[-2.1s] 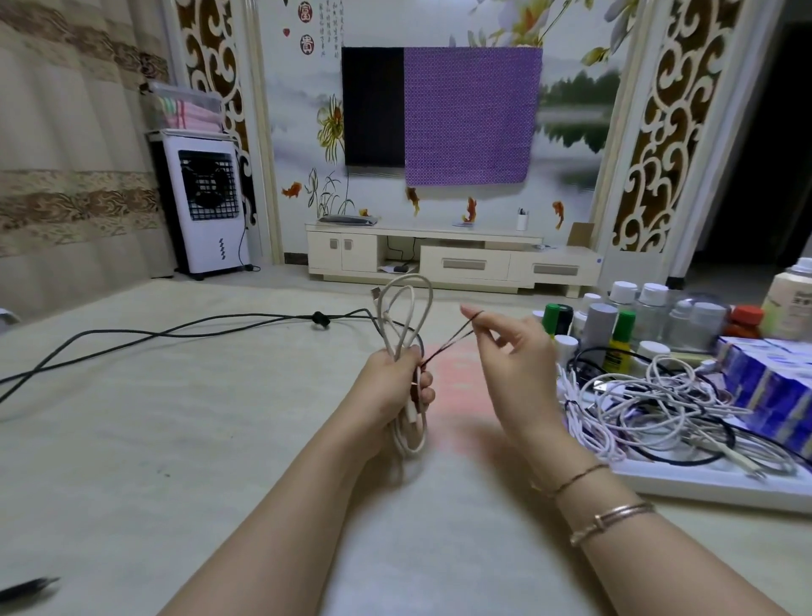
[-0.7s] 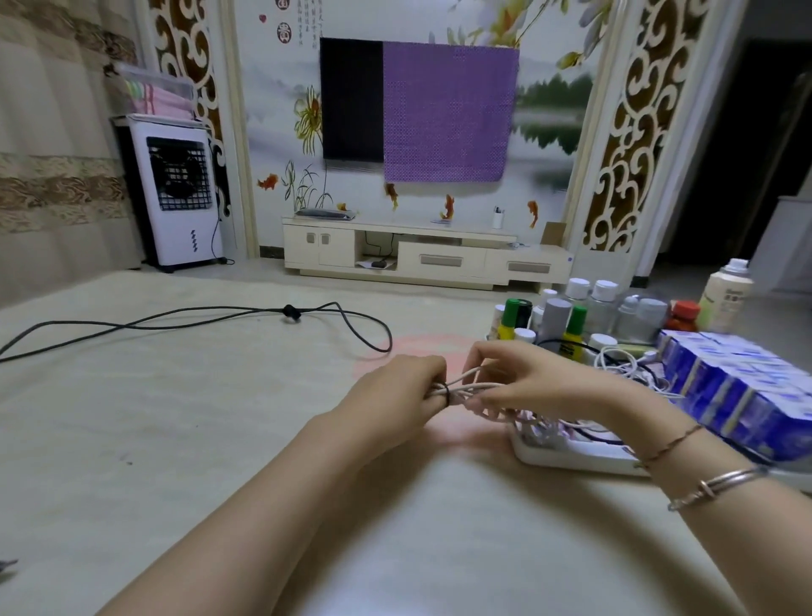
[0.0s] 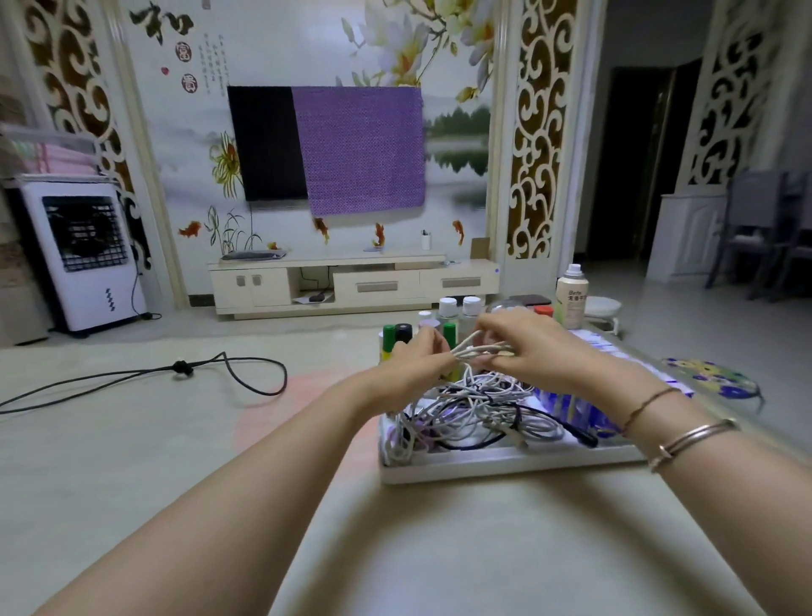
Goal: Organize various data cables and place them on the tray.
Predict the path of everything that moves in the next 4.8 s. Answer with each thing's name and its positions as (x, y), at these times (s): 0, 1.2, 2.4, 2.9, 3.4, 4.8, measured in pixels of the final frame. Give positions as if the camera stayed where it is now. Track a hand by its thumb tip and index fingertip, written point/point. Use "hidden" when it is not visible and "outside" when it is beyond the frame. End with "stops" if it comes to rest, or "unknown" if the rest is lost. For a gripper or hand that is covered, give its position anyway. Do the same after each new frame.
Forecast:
white data cable: (467, 351) (468, 382) stops
black data cable: (159, 372) (159, 372) outside (102, 422) (190, 423) (217, 414)
left hand: (456, 362)/(451, 360) (217, 423)/(237, 409) outside (205, 379)/(218, 379) (256, 350)/(267, 349) (247, 456)/(237, 424)
right hand: (471, 360)/(477, 350) (292, 420)/(282, 382) (83, 444)/(78, 448) (258, 404)/(263, 398) (294, 401)/(295, 395) (315, 434)/(320, 407)

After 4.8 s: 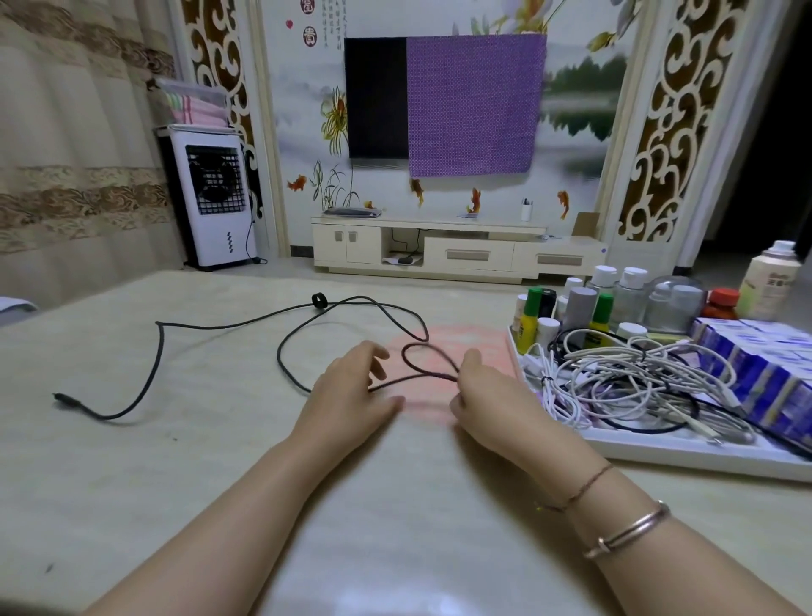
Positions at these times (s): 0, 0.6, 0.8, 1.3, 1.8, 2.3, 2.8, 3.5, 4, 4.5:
black data cable: (381, 349) (460, 333) (481, 343) (497, 360) (448, 377) (525, 335) (506, 355) (514, 363) (509, 365) (523, 355)
left hand: (400, 394)/(391, 362) (462, 364)/(466, 369) (486, 376)/(488, 383) (416, 404)/(417, 402) (441, 381)/(426, 376) (421, 362)/(425, 364) (470, 381)/(471, 384) (444, 399)/(448, 402) (430, 375)/(431, 379) (433, 361)/(435, 371)
right hand: (466, 386)/(468, 360) (481, 330)/(494, 349) (475, 347)/(485, 357) (518, 327)/(519, 343) (436, 405)/(463, 422) (515, 311)/(523, 343) (465, 344)/(472, 367) (474, 350)/(500, 382) (471, 369)/(494, 377) (484, 329)/(468, 335)

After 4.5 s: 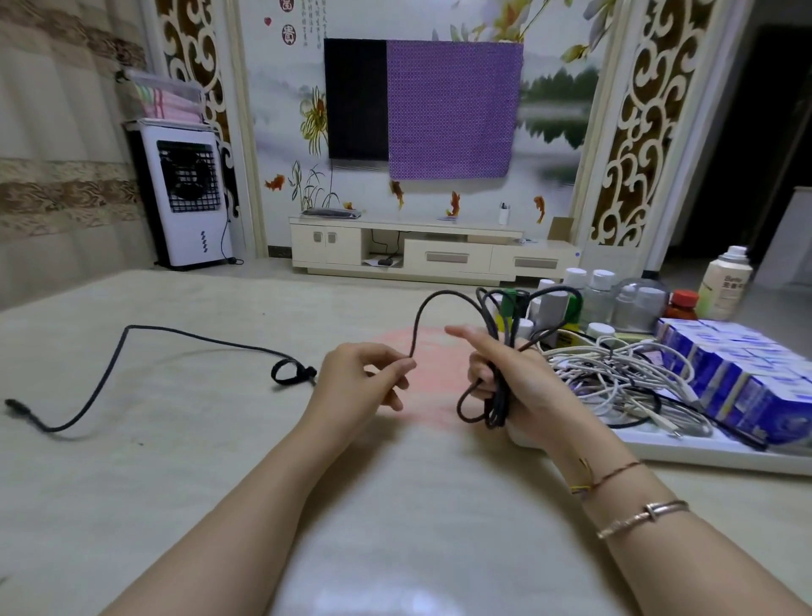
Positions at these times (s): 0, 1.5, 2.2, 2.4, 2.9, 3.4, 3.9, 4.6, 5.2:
black data cable: (497, 353) (470, 386) (511, 349) (525, 342) (484, 369) (535, 340) (457, 383) (497, 357) (457, 368)
left hand: (410, 360)/(412, 370) (436, 401)/(413, 388) (398, 358)/(406, 363) (394, 354)/(407, 372) (446, 392)/(444, 410) (421, 379)/(418, 412) (423, 370)/(414, 398) (387, 350)/(396, 359) (413, 352)/(416, 357)
right hand: (460, 328)/(445, 334) (425, 419)/(446, 423) (480, 331)/(480, 336) (500, 309)/(501, 318) (442, 351)/(454, 363) (521, 309)/(505, 322) (420, 369)/(413, 365) (468, 355)/(467, 355) (431, 359)/(422, 366)

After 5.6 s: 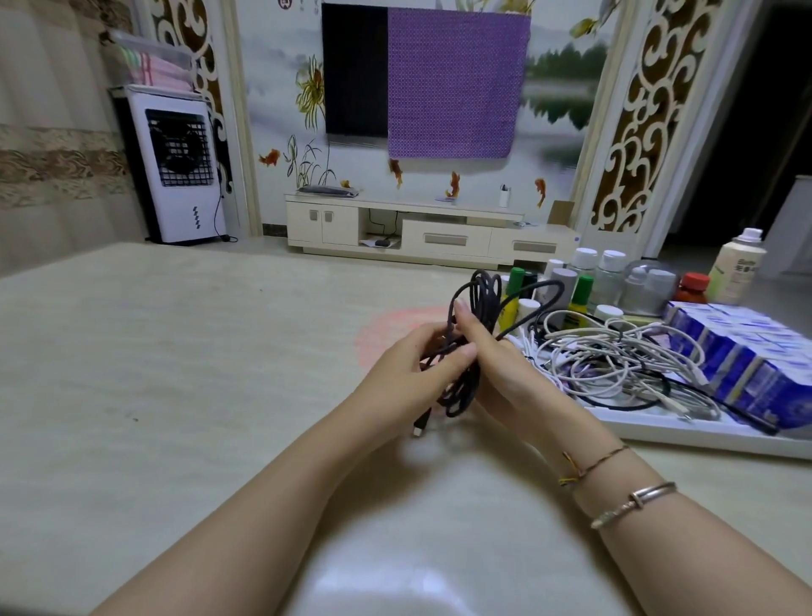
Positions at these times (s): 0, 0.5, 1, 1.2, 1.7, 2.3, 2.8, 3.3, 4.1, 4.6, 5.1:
black data cable: (469, 343) (443, 353) (399, 334) (391, 332) (412, 353) (451, 375) (440, 310) (415, 319) (432, 338) (560, 298) (646, 367)
left hand: (474, 350)/(474, 326) (465, 387)/(458, 342) (411, 344)/(416, 348) (394, 339)/(400, 345) (421, 369)/(396, 371) (457, 393)/(445, 379) (457, 328)/(430, 324) (426, 322)/(426, 336) (451, 351)/(457, 356) (551, 313)/(551, 321) (638, 366)/(649, 323)
right hand: (447, 299)/(425, 333) (418, 323)/(402, 330) (449, 348)/(437, 361) (447, 337)/(439, 344) (450, 345)/(447, 346) (449, 330)/(447, 331) (457, 353)/(439, 343) (440, 339)/(441, 346) (450, 344)/(429, 354) (614, 326)/(589, 293) (667, 347)/(655, 314)

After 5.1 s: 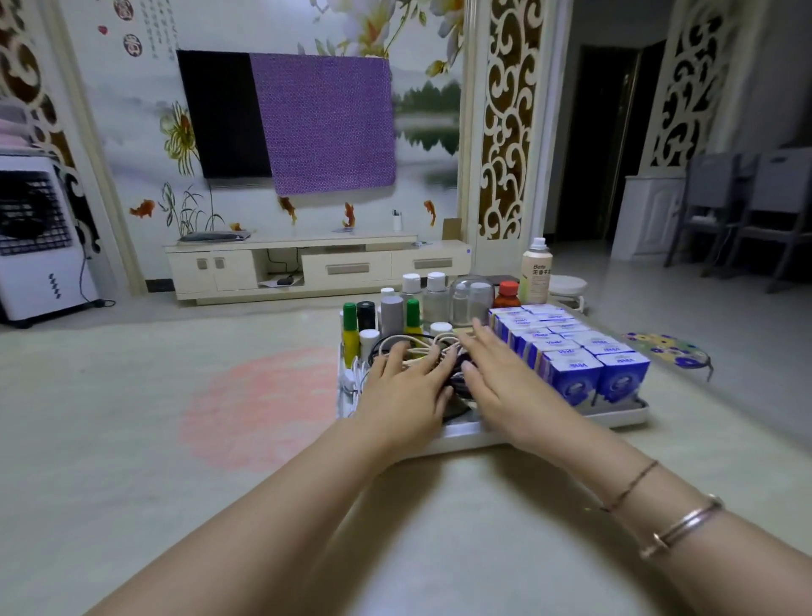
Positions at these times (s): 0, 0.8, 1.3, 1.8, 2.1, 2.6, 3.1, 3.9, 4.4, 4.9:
black data cable: (454, 378) (440, 350) stops
white tray holding bottles, tissues and cables: (485, 387) (485, 387) (483, 385) (480, 379) (485, 369) (496, 346) (504, 333) (507, 318) stops
left hand: (447, 379)/(455, 336) (416, 432)/(383, 346) (437, 459)/(363, 382) (430, 446)/(391, 381) (434, 423)/(397, 360) (452, 388)/(424, 336) (472, 366)/(435, 325) (482, 344)/(447, 312) (481, 341)/(447, 313) (493, 337)/(444, 311)
right hand: (461, 359)/(457, 328) (548, 401)/(528, 372) (557, 433)/(632, 387) (549, 426)/(614, 387) (552, 411)/(611, 378) (553, 378)/(596, 359) (559, 354)/(595, 339) (562, 335)/(590, 319) (562, 331)/(588, 313) (563, 331)/(602, 316)

